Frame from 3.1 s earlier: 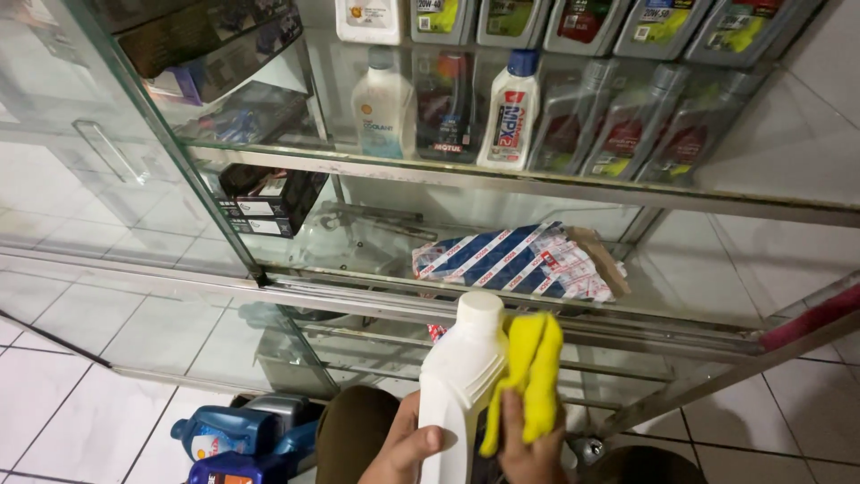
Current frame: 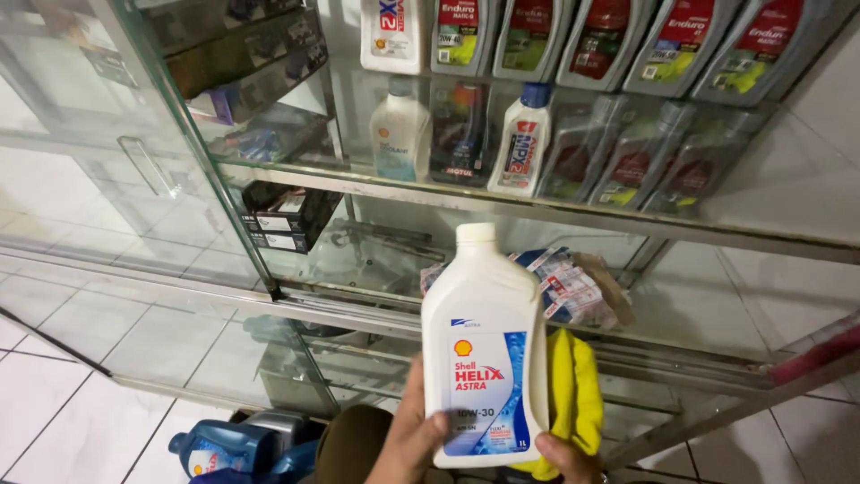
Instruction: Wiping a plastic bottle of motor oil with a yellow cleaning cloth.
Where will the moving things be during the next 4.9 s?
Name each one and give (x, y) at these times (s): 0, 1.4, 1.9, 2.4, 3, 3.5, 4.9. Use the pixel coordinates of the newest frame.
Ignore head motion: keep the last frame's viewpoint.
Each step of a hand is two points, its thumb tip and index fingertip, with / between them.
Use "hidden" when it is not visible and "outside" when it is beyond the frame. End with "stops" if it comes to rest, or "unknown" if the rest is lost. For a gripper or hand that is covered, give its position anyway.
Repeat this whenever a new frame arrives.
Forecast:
white Shell Helix oil bottle: (481, 356) (471, 409) (486, 399) (469, 382) (463, 373) (469, 422) (457, 379)
yellow and grey cleaning cloth: (571, 397) (484, 361) (487, 386) (500, 441) (471, 411) (473, 347) (562, 363)
left hand: (454, 418)/(450, 345) outside/(467, 398) outside/(474, 408) (468, 476)/(449, 375) (464, 469)/(445, 382) outside/(470, 396) (411, 417)/(394, 348)
right hand: outside/(561, 431) (486, 392)/(470, 344) (481, 434)/(468, 379) (494, 476)/(508, 417) (457, 462)/(461, 441) (433, 374)/(444, 349) (539, 400)/(550, 344)

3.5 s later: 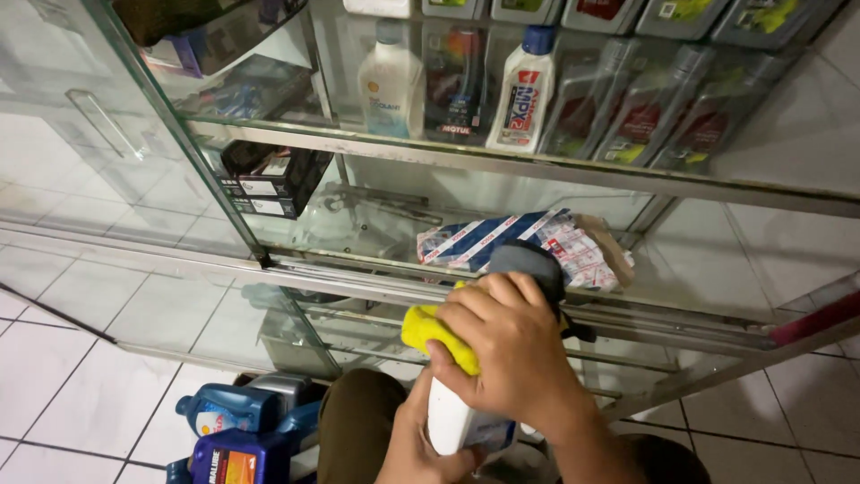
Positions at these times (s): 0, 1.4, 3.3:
white Shell Helix oil bottle: (466, 390) (453, 347) hidden
yellow and grey cleaning cloth: (470, 316) (562, 327) hidden
left hand: (473, 457)/(468, 363) (407, 387)/(388, 315) (489, 411)/(458, 319)
right hand: (428, 345)/(439, 319) (538, 365)/(550, 308) unknown

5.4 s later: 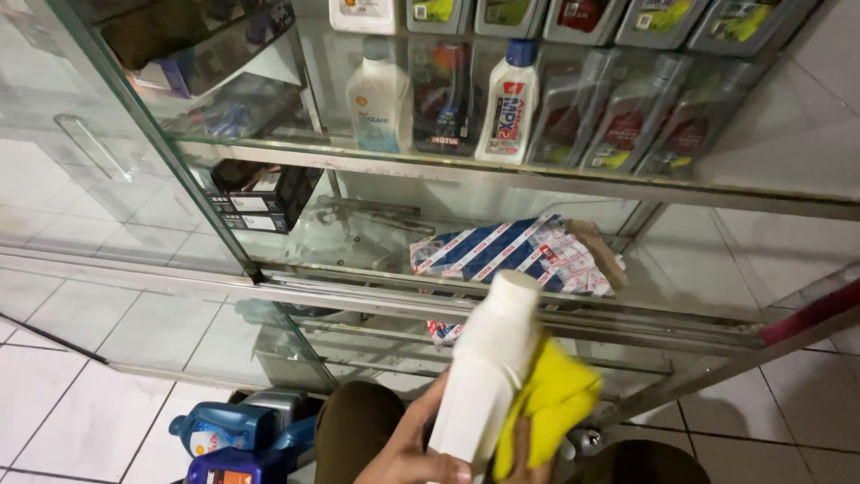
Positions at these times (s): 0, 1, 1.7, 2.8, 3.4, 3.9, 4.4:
white Shell Helix oil bottle: (481, 390) (500, 409) (432, 369) (431, 374) (445, 380) (432, 379) (421, 377)
yellow and grey cleaning cloth: hidden (580, 336) (444, 409) (458, 416) (471, 447) (426, 356) (425, 374)
left hand: (458, 477)/(475, 370) (482, 467)/(476, 395) (422, 456)/(436, 377) (408, 427)/(423, 387) (419, 444)/(428, 388) unknown

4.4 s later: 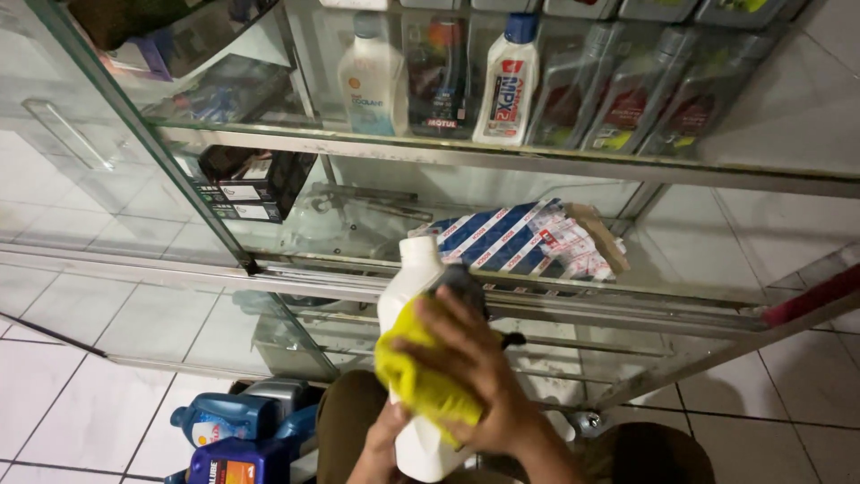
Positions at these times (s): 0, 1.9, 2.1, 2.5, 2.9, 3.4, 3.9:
white Shell Helix oil bottle: (423, 363) (440, 333) (436, 350) (429, 354) (436, 350) (452, 361) (454, 359)
yellow and grey cleaning cloth: (427, 363) (495, 400) (530, 334) (555, 359) (561, 358) (503, 343) (501, 376)
left hand: (411, 418)/(429, 378) (451, 388)/(421, 334) (457, 400)/(428, 355) (447, 399)/(414, 353) (456, 396)/(426, 349) (473, 416)/(451, 361) (471, 417)/(448, 354)
right hand: (417, 403)/(397, 345) (468, 415)/(486, 378) (522, 358)/(531, 301) (519, 396)/(528, 367) (526, 388)/(520, 376) (489, 366)/(496, 320) (486, 410)/(499, 344)

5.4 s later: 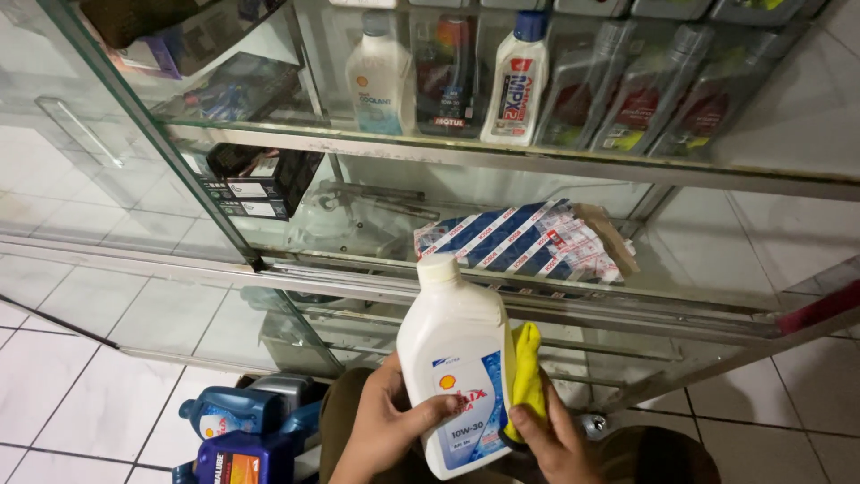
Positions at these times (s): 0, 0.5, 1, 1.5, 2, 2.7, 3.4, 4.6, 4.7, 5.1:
white Shell Helix oil bottle: (457, 370) (495, 332) (479, 309) (473, 295) (468, 311) (462, 307) (462, 299) stops
yellow and grey cleaning cloth: (527, 380) (555, 367) (457, 370) (442, 315) (466, 247) (488, 235) (446, 292) (501, 315) (499, 339) (492, 311)
left hand: (450, 410)/(444, 363) (483, 434)/(474, 361) (449, 390)/(454, 345) (449, 378)/(451, 338) (452, 384)/(452, 333) (442, 376)/(449, 331) (437, 370)/(444, 339) (444, 375)/(452, 338) stops
right hand: (515, 416)/(520, 367) (530, 385)/(536, 350) (451, 427)/(423, 379) (396, 382)/(381, 326) (410, 274)/(426, 240) (485, 252)/(492, 205) (416, 339)/(400, 303) (473, 349)/(500, 295) (472, 376)/(499, 322) (480, 340)/(503, 287)

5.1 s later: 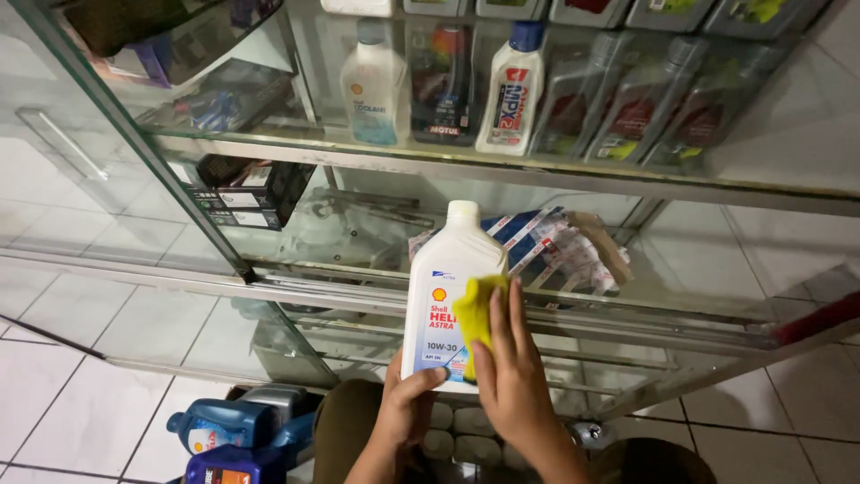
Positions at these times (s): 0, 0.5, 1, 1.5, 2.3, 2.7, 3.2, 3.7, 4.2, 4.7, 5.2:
white Shell Helix oil bottle: (454, 307) (451, 304) (459, 304) (467, 324) (471, 352) (436, 360) (420, 343) (404, 364) (419, 395) (419, 372) (423, 363)
yellow and grey cleaning cloth: (484, 320) (452, 278) (471, 296) (498, 380) (550, 385) (543, 356) (500, 366) (449, 420) (478, 402) (440, 424) (442, 400)
left hand: (435, 380)/(443, 342) (431, 375)/(435, 341) (437, 378)/(442, 346) (445, 416)/(447, 352) (429, 453)/(430, 357) (414, 380)/(421, 345) (420, 373)/(414, 329) (409, 398)/(390, 346) (413, 429)/(409, 368) (390, 393)/(397, 363) (393, 389)/(411, 371)
right hand: (471, 349)/(495, 296) (421, 318)/(405, 283) (448, 334)/(428, 299) (485, 404)/(502, 351) (525, 439)/(531, 372) (515, 392)/(525, 363) (487, 394)/(496, 343) (428, 451)/(431, 409) (463, 427)/(479, 370) (418, 450)/(411, 411) (408, 455)/(409, 382)

